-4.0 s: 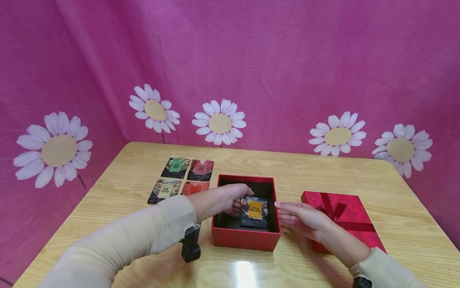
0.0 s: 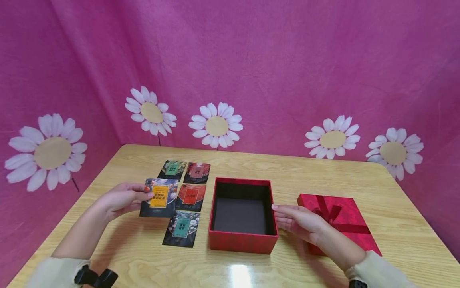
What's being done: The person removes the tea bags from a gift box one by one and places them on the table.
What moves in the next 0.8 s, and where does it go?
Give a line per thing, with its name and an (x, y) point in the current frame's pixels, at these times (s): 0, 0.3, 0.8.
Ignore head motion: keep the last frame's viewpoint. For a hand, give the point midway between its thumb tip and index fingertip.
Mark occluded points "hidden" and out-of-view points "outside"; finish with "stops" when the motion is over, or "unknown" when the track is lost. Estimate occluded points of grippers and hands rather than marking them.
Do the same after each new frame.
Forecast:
black tea bag packet with orange label: (159, 198) (150, 210) (148, 224)
left hand: (162, 193) (152, 204) (151, 217)

